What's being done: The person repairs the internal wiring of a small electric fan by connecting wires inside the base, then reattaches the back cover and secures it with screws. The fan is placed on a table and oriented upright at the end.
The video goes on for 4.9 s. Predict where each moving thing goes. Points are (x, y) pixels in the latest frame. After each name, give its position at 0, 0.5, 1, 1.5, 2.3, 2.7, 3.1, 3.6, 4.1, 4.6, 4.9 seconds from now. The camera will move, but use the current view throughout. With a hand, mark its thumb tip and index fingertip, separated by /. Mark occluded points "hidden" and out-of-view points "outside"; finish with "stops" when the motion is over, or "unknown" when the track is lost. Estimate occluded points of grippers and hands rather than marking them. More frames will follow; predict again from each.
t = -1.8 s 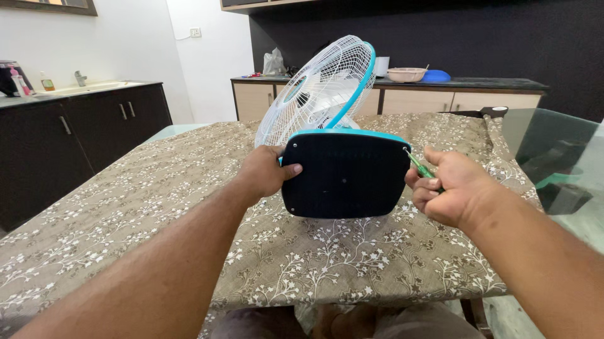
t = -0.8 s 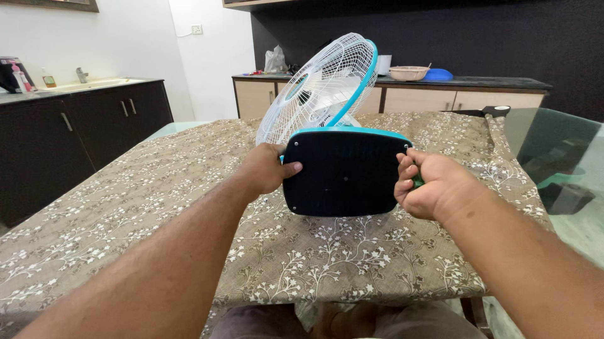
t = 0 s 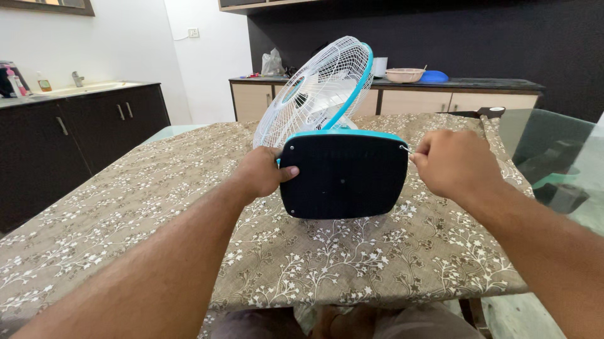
green-handled screwdriver: (417, 156) (420, 176) (429, 226) (371, 231) (412, 216) (411, 226) (410, 225) (409, 221) (406, 208) (406, 208) (413, 205)
left hand: (297, 172)/(290, 165) (296, 171)/(293, 165) (292, 166)/(274, 177) (336, 198)/(369, 224) (287, 201)/(260, 189) (294, 210)/(288, 195) stops
right hand: (414, 156)/(423, 158) (411, 163)/(414, 155) (403, 177)/(418, 202) (343, 242)/(356, 234) (391, 216)/(392, 214) (385, 218)/(389, 219) (386, 218)/(391, 224) (385, 215)/(394, 222) (380, 213)/(387, 188) (385, 212)/(388, 192) (397, 209)/(413, 190)

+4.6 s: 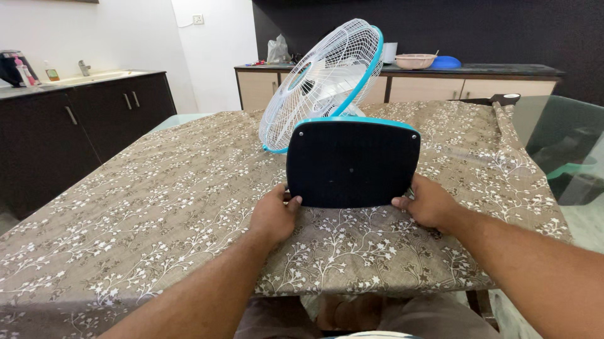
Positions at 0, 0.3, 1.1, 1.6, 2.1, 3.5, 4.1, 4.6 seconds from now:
green-handled screwdriver: (414, 197) (422, 194) (414, 211) stops
left hand: (298, 199)/(291, 189) (299, 200)/(293, 188) (303, 200)/(294, 186) (300, 200)/(295, 187) (302, 199)/(295, 187) (312, 187)/(303, 157) stops
right hand: (393, 201)/(396, 180) (405, 198)/(421, 178) (408, 217)/(409, 207) (409, 219)/(417, 211) (412, 223)/(415, 213) (412, 208)/(406, 210) (412, 216)/(412, 214) (414, 215)/(415, 215)

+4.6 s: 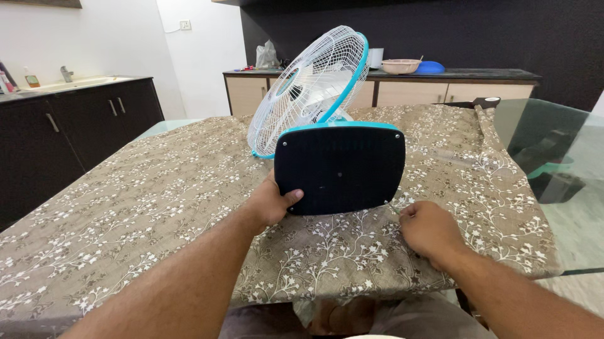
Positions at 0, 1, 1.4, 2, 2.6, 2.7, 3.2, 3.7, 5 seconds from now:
green-handled screwdriver: (403, 215) (402, 219) (397, 220) (394, 217) (395, 215) (393, 222) (398, 224) (401, 230) (218, 214)
left hand: (303, 194)/(294, 166) (303, 195)/(295, 168) (304, 194)/(296, 166) (302, 194)/(295, 166) (303, 196)/(297, 167) (304, 196)/(297, 168) (303, 197)/(292, 163) (302, 196)/(293, 165) (231, 209)/(225, 225)
right hand: (404, 220)/(405, 219) (402, 221)/(403, 222) (397, 218)/(392, 220) (395, 216)/(392, 224) (388, 201)/(386, 205) (387, 210)/(385, 212) (391, 202)/(391, 207) (398, 211)/(390, 214) (323, 203)/(324, 207)

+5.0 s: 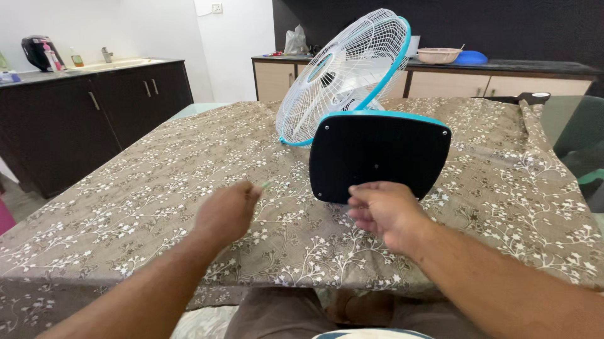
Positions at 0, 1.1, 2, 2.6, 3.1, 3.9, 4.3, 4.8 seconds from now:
turquoise and white table fan: (364, 110) (333, 106) (339, 89) (352, 90) (367, 90) (362, 96) (367, 99) (371, 91)
green-handled screwdriver: (259, 191) hidden hidden (146, 208) stops
left hand: (259, 189)/(252, 204) (217, 108)/(249, 143) (205, 83)/(225, 101) (228, 120)/(239, 128) (296, 152)/(304, 174) (251, 163)/(261, 178) (190, 118)/(203, 142) (236, 131)/(248, 142)
right hand: (353, 189)/(353, 193) (445, 120)/(410, 123) (486, 81)/(439, 96) (526, 58)/(465, 71) (514, 21)/(471, 51) (525, 60)/(481, 78) (459, 156)/(510, 133) (466, 138)/(495, 119)

